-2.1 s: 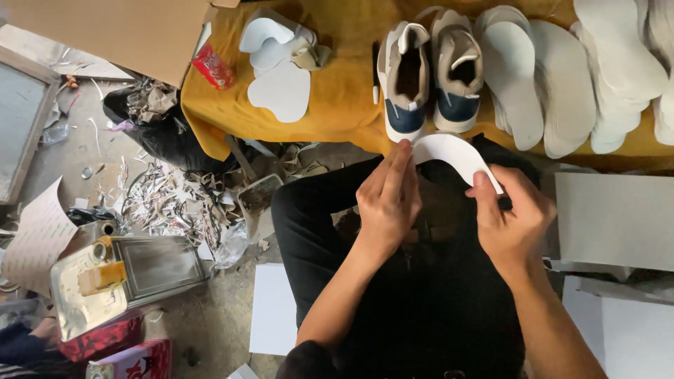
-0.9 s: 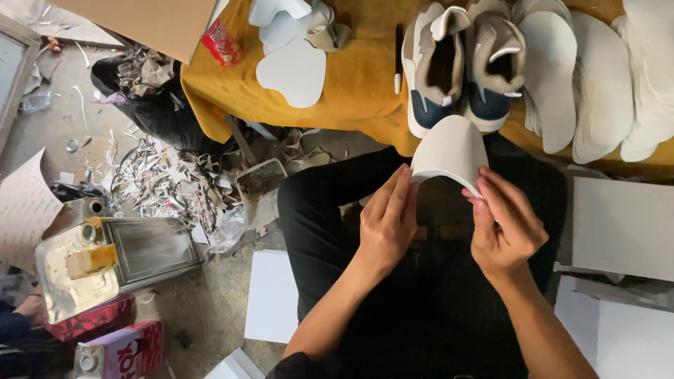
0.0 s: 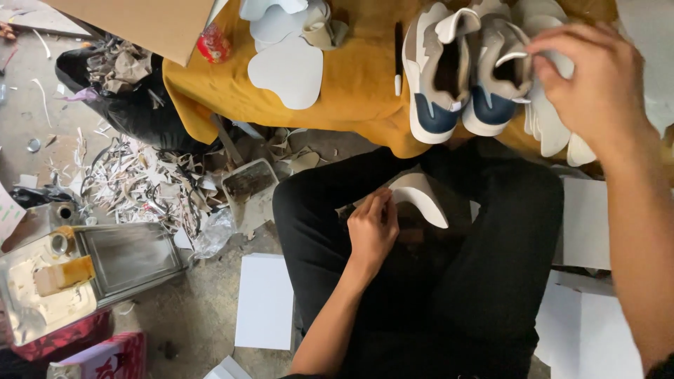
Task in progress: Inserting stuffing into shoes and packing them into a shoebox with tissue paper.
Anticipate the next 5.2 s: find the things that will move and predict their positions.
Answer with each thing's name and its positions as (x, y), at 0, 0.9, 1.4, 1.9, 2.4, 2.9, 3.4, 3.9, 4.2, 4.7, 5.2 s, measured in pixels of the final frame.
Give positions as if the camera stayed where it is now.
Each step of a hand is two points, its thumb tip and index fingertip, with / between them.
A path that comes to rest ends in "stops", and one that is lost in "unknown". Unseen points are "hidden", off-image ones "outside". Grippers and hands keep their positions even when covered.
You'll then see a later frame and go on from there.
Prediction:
white curved cardboard shoe insert: (417, 194) (483, 145) (552, 53) (525, 52) (518, 48) hidden hidden hidden hidden hidden hidden
beige and navy sneaker: (497, 69) (558, 30) (558, 30) (558, 30) (550, 49) (535, 47) (609, 100) (364, 253) (319, 256) (319, 249) (322, 246)
left hand: (388, 198)/(390, 194) (435, 173)/(439, 166) (527, 65)/(519, 63) (502, 71)/(497, 75) (485, 65)/(481, 71) (488, 60)/(493, 65) (518, 158)/(525, 159) (350, 300)/(350, 313) (317, 299)/(320, 306) (331, 289)/(297, 278) (319, 287)/(324, 250)
right hand: (543, 59)/(532, 47) (567, 157)/(560, 138) (571, 55)/(569, 44) (542, 57)/(541, 49) (541, 61)/(545, 62) (534, 74)/(526, 63) (543, 141)/(566, 139) (374, 279)/(384, 273) (336, 283)/(348, 272) (348, 274)/(354, 264) (355, 270)/(340, 243)

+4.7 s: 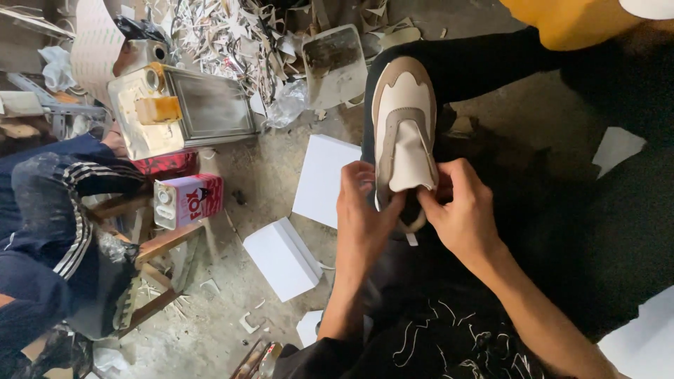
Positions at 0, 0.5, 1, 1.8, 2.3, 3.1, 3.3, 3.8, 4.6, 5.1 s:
beige and navy sneaker: (404, 142) (410, 135) (412, 134) (448, 164) outside hidden hidden hidden hidden hidden
left hand: (402, 192)/(367, 169) (388, 186)/(409, 145) (395, 192)/(420, 156) (419, 190)/(387, 136) (670, 253)/outside outside outside outside (584, 127)/(607, 127) (563, 105)/(571, 93)
right hand: (425, 181)/(436, 172) (436, 179)/(431, 142) (444, 178)/(427, 161) (414, 273)/(469, 161) (662, 256)/outside outside outside outside (658, 108)/outside outside

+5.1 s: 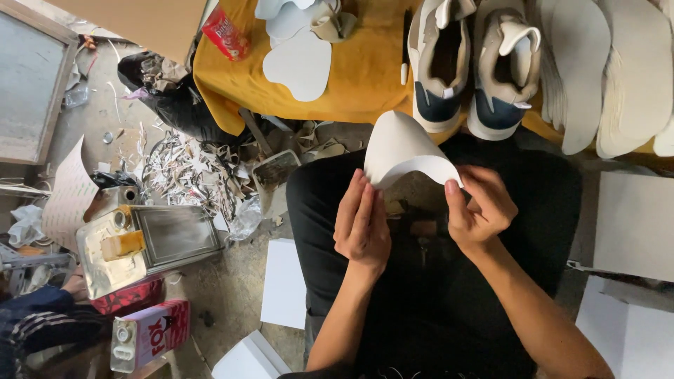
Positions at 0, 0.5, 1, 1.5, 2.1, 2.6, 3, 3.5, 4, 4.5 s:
white curved cardboard shoe insert: (405, 151) (398, 159) (394, 159) (412, 143) (473, 49) (460, 53) (447, 49) (435, 49) hidden hidden
beige and navy sneaker: (440, 61) (440, 61) (440, 61) (440, 61) (440, 61) (440, 61) (441, 63) (427, 74) (289, 216) (289, 204)
left hand: (377, 187)/(370, 181) (371, 184)/(353, 181) (361, 183)/(351, 179) (378, 172)/(376, 168) (423, 48)/(429, 87) (426, 52)/(428, 71) (418, 68)/(418, 83) (408, 76)/(404, 85) (295, 246)/(284, 228) (298, 233)/(289, 227)
right hand: (447, 178)/(454, 172) (437, 192)/(443, 189) (432, 195)/(436, 192) (453, 164)/(456, 171) (519, 47)/(506, 61) (490, 61)/(481, 73) (474, 71)/(478, 104) (457, 82)/(464, 99) (324, 236)/(331, 226) (327, 220)/(335, 219)

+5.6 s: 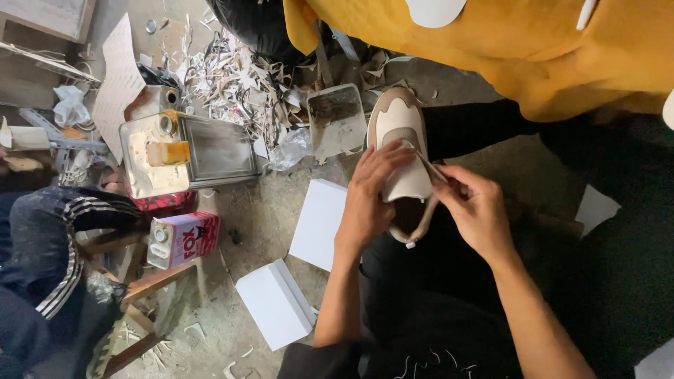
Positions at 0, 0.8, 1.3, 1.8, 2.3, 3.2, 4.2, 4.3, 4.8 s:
beige and navy sneaker: (401, 163) (405, 166) (397, 169) (400, 170) (443, 165) (521, 206) (639, 14) (638, 15) (639, 22)
left hand: (382, 199)/(417, 157) (390, 193)/(411, 157) (390, 204)/(405, 160) (415, 209)/(410, 192) (412, 186)/(386, 153) (441, 192)/(422, 136) (482, 171)/(480, 154) (484, 173)/(485, 157) (501, 178)/(497, 163)
right hand: (427, 185)/(425, 172) (431, 190)/(422, 177) (408, 230)/(426, 179) (385, 285)/(428, 184) (457, 223)/(477, 178) (645, 230)/(528, 221) (578, 63)/outside (587, 68)/outside (600, 94)/outside

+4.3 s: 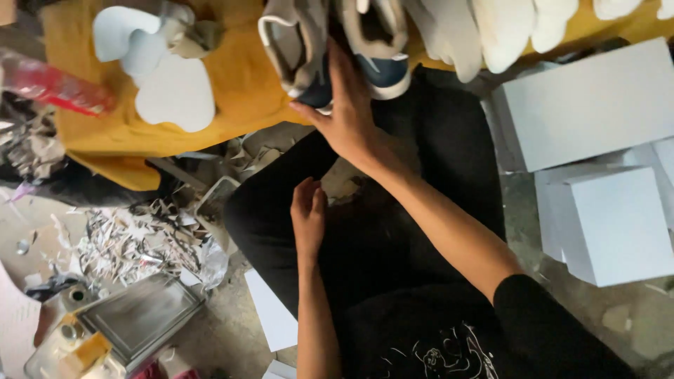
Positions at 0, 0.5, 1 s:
left hand: (319, 191)/(314, 178) (326, 188)/(322, 178) (344, 192)/(338, 181)
right hand: (289, 101)/(326, 41) (305, 112)/(349, 54) (547, 168)/(568, 173)

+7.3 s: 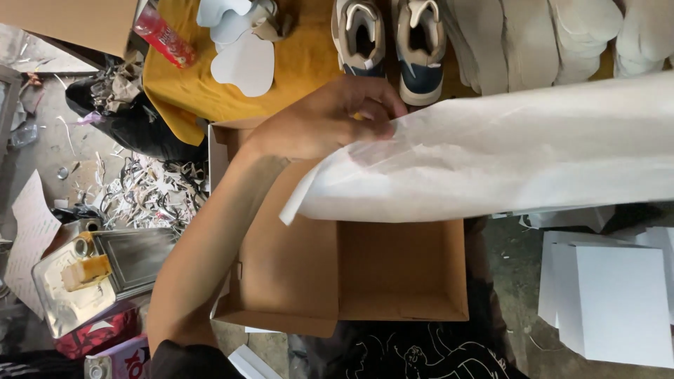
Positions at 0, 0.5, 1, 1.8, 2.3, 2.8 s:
white tissue paper sheet: (495, 156) (511, 277) (485, 245) (430, 218) (415, 219) (418, 221)
left hand: (392, 131)/(403, 123) (384, 255)/(420, 238) (409, 168)/(420, 162) (398, 167)/(418, 141) (399, 278)/(392, 270) (393, 275)/(374, 246)

